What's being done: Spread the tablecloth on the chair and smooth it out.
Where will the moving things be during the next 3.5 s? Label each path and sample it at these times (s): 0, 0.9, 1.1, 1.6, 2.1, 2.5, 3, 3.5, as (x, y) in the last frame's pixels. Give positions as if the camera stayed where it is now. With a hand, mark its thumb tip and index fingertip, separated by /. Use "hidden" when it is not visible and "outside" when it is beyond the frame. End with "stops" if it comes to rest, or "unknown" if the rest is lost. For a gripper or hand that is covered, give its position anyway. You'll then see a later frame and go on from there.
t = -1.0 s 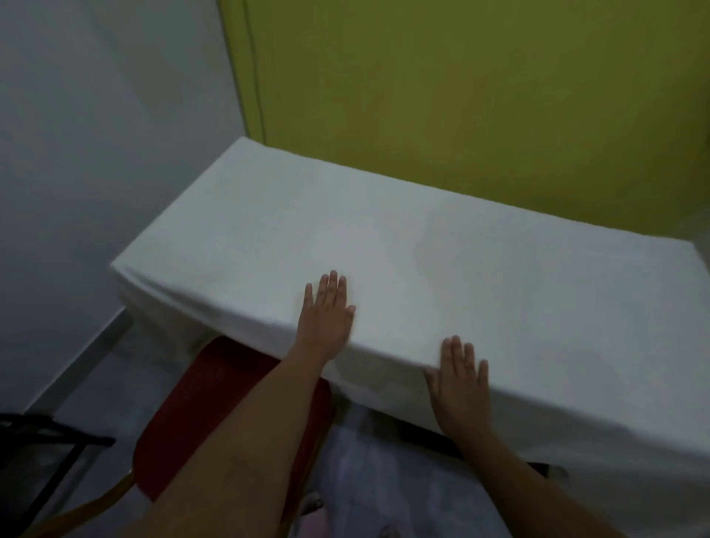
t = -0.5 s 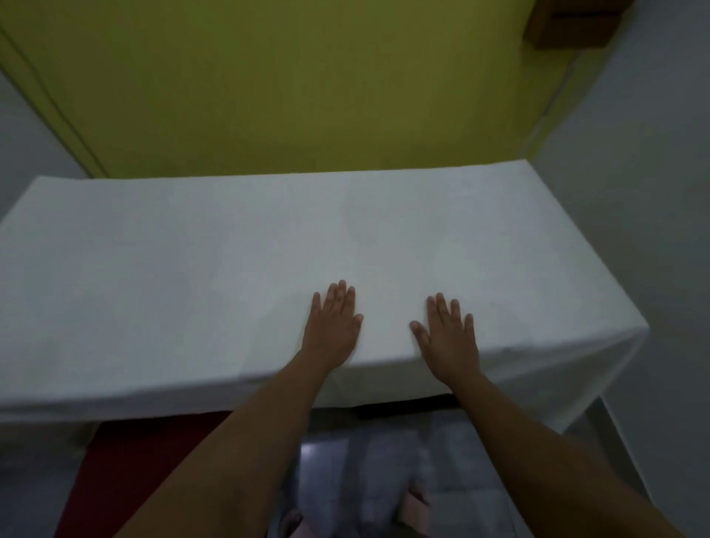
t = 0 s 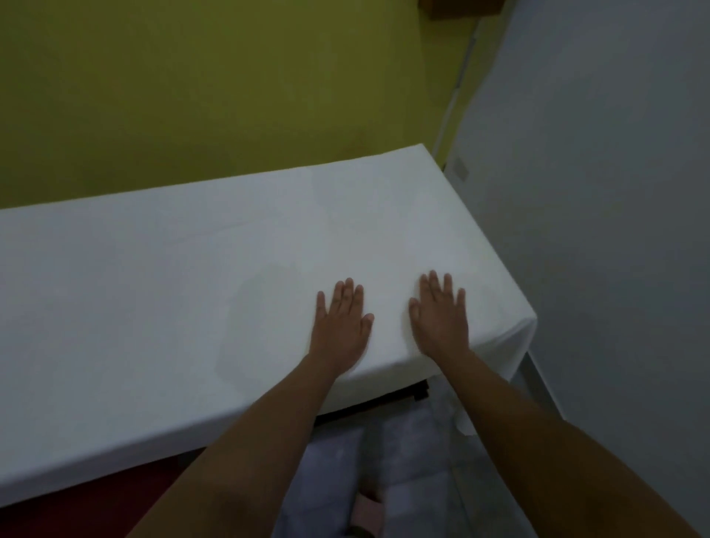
white tablecloth: (189, 305) (187, 303) (173, 304) (125, 310) (64, 308) (74, 325) (138, 317) (142, 329)
left hand: (366, 312)/(355, 283) (205, 329)/(194, 302) (74, 358)/(57, 333) outside outside outside (16, 407)/(23, 383) (28, 415)/(6, 389)
right hand: (417, 298)/(427, 276) (337, 315)/(355, 291) (214, 333)/(236, 301) outside outside outside (148, 347)/(169, 315) (325, 371)/(352, 345)

